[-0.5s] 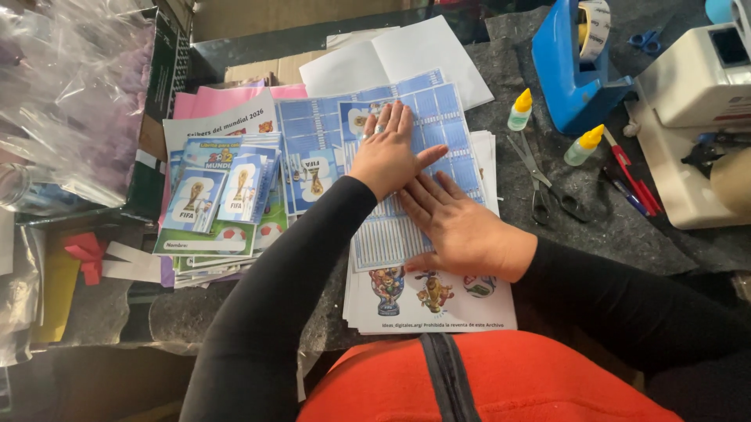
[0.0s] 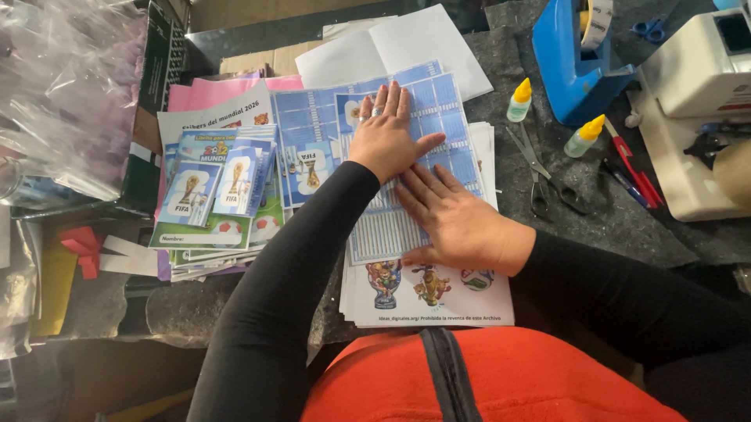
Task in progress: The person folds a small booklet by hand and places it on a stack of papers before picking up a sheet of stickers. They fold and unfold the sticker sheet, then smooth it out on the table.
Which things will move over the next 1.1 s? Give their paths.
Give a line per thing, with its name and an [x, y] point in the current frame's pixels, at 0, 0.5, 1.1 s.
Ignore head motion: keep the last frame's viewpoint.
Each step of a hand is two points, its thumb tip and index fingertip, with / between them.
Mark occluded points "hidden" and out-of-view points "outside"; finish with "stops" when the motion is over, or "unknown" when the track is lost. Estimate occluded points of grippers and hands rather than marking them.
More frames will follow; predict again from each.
left hand: [445, 138]/[401, 89] [442, 140]/[399, 90] [415, 141]/[401, 104]
right hand: [403, 264]/[401, 183] [410, 331]/[373, 252] [434, 168]/[432, 151]

